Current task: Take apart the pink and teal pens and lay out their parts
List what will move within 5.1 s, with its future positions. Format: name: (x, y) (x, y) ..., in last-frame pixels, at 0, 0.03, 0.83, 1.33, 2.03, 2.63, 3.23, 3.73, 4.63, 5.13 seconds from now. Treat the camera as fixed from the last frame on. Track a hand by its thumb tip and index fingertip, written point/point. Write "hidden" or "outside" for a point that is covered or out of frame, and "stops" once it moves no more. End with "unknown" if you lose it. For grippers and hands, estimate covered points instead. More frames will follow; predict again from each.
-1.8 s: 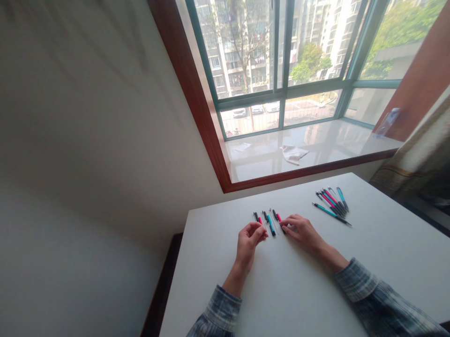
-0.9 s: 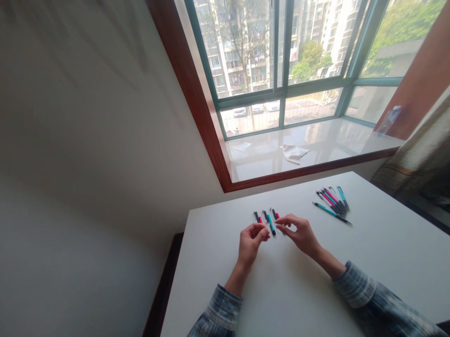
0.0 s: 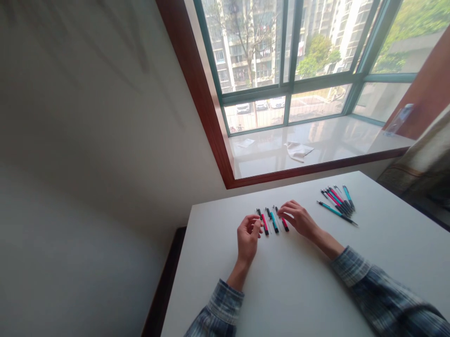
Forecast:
teal pen barrel: (337, 213) (337, 213) (337, 213) (337, 213) (333, 212) (273, 233) (268, 228) (271, 231) (270, 227) (267, 224)
left hand: (260, 220)/(260, 219) (259, 220)/(260, 219) (254, 218)/(255, 218) (255, 218)/(256, 219) (260, 221)/(261, 222) (267, 223)/(276, 231) (273, 230)/(273, 227) (277, 231)/(279, 228) (271, 224)/(276, 229) (268, 223)/(274, 227)
right hand: (280, 214)/(278, 217) (280, 214)/(278, 217) (279, 216)/(278, 219) (279, 216)/(277, 219) (326, 207)/(323, 201) (278, 236)/(269, 235) (278, 216)/(290, 228) (278, 218)/(290, 230) (280, 217)/(275, 218) (291, 210)/(287, 210)

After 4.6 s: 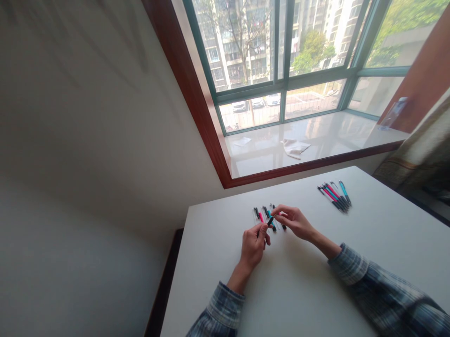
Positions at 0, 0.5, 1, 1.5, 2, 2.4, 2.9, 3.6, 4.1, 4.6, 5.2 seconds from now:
left hand: (267, 224)/(273, 228) (264, 222)/(271, 226) (264, 223)/(271, 226) (265, 223)/(271, 226) (264, 223)/(270, 223) (266, 224)/(269, 222) (265, 223)/(268, 219) (271, 227)/(270, 222) (270, 225)/(272, 229) stops
right hand: (276, 216)/(272, 217) (287, 208)/(284, 208) (283, 205)/(281, 205) (279, 201)/(277, 201) (279, 201)/(277, 201) (280, 202)/(277, 202) (279, 202)/(277, 202) (272, 227)/(276, 223) (275, 218)/(275, 219) (277, 218)/(273, 206) (278, 218)/(273, 203)

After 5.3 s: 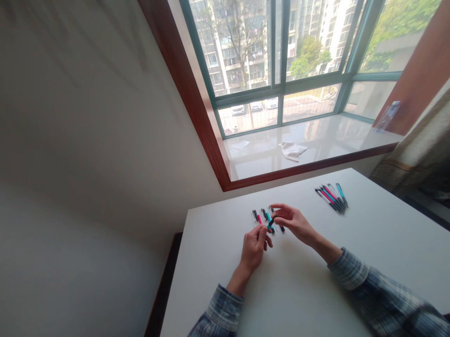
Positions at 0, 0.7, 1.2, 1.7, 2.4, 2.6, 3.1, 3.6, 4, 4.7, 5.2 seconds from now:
black pen grip section: hidden hidden (275, 216) (290, 205) (288, 213) (283, 207) stops
left hand: (267, 227)/(273, 234) (268, 227)/(272, 236) (268, 227)/(273, 237) (267, 227)/(272, 229) (262, 223)/(267, 227) (261, 223)/(266, 227) (263, 223)/(268, 228) stops
right hand: (276, 220)/(271, 206) (276, 220)/(271, 208) (280, 215)/(275, 202) (290, 202)/(288, 199) (292, 219)/(283, 205) (288, 215)/(279, 196) (287, 215)/(279, 195) (286, 215)/(278, 195) (287, 215)/(279, 195) (275, 216)/(271, 209) (270, 219)/(268, 222)

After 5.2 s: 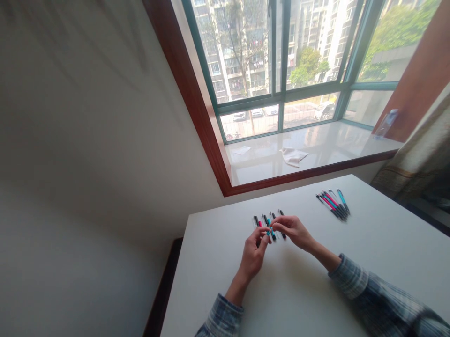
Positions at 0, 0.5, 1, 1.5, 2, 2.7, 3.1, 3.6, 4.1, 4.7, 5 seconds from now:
teal pen barrel: (266, 235) (260, 238) (260, 240) (257, 239) (260, 243) stops
thin white ink refill: hidden hidden (276, 226) (272, 221) (275, 225) (299, 235) (299, 236) (298, 238) (297, 244) stops
left hand: (269, 235)/(272, 232) (269, 234)/(271, 236) (272, 235)/(270, 242) (269, 233)/(267, 242) (275, 238)/(274, 244) stops
right hand: (273, 225)/(270, 229) (289, 207)/(285, 210) (284, 212)/(281, 215) (272, 232)/(270, 236) (273, 235)/(273, 241) (305, 243)/(306, 247) (308, 249)/(303, 250) (306, 255)/(305, 261) (311, 254)/(306, 255) (308, 258)/(304, 262) (307, 258)/(305, 264)

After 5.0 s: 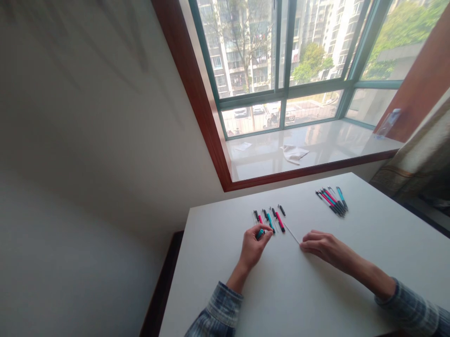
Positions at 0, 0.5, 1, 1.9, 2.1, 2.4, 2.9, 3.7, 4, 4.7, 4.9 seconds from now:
thin white ink refill: (293, 235) (289, 229) (285, 223) stops
left hand: (274, 231)/(273, 234) (275, 232)/(273, 234) (274, 231)/(272, 233) (275, 231)/(274, 233) (275, 231)/(273, 233) (275, 231)/(273, 233) (275, 232)/(273, 234) (275, 230)/(274, 233) (275, 230)/(274, 233) (260, 222)/(265, 220) (261, 221)/(262, 217)
right hand: (304, 250)/(302, 255) (298, 244)/(297, 250) (290, 232)/(288, 237) (288, 229)/(286, 231) (288, 229)/(285, 230) (288, 229)/(285, 230) (295, 210)/(289, 205) (280, 205)/(279, 207) (280, 206)/(279, 208) (281, 212)/(280, 213) (271, 230)/(270, 223)

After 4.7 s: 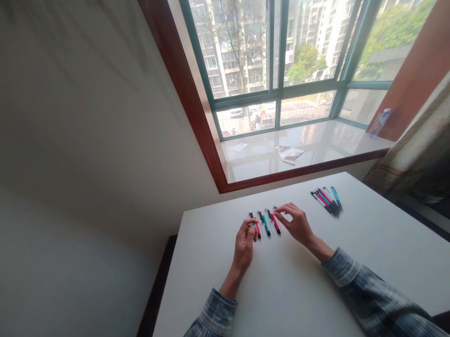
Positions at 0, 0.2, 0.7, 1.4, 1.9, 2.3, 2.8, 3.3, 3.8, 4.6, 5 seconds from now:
teal pen barrel: (252, 230) (252, 231) (257, 231) (270, 221) (290, 210) (288, 219) (287, 220) stops
left hand: (254, 225)/(259, 223) (255, 224)/(256, 220) (252, 222)/(249, 220) (265, 229)/(262, 227) (261, 227)/(259, 226) (261, 228)/(259, 228) (261, 228)/(259, 227) (262, 228)/(260, 227) (262, 228)/(260, 227) (265, 229)/(262, 230) (266, 230)/(264, 232)
right hand: (276, 214)/(274, 215) (265, 233)/(265, 225) (262, 247)/(259, 229) (272, 221)/(270, 218) (290, 213)/(288, 210) (295, 223)/(286, 223) (290, 224)/(285, 224) (290, 225)/(285, 225) (290, 225)/(284, 225) (283, 221)/(280, 221) (266, 227)/(266, 228)

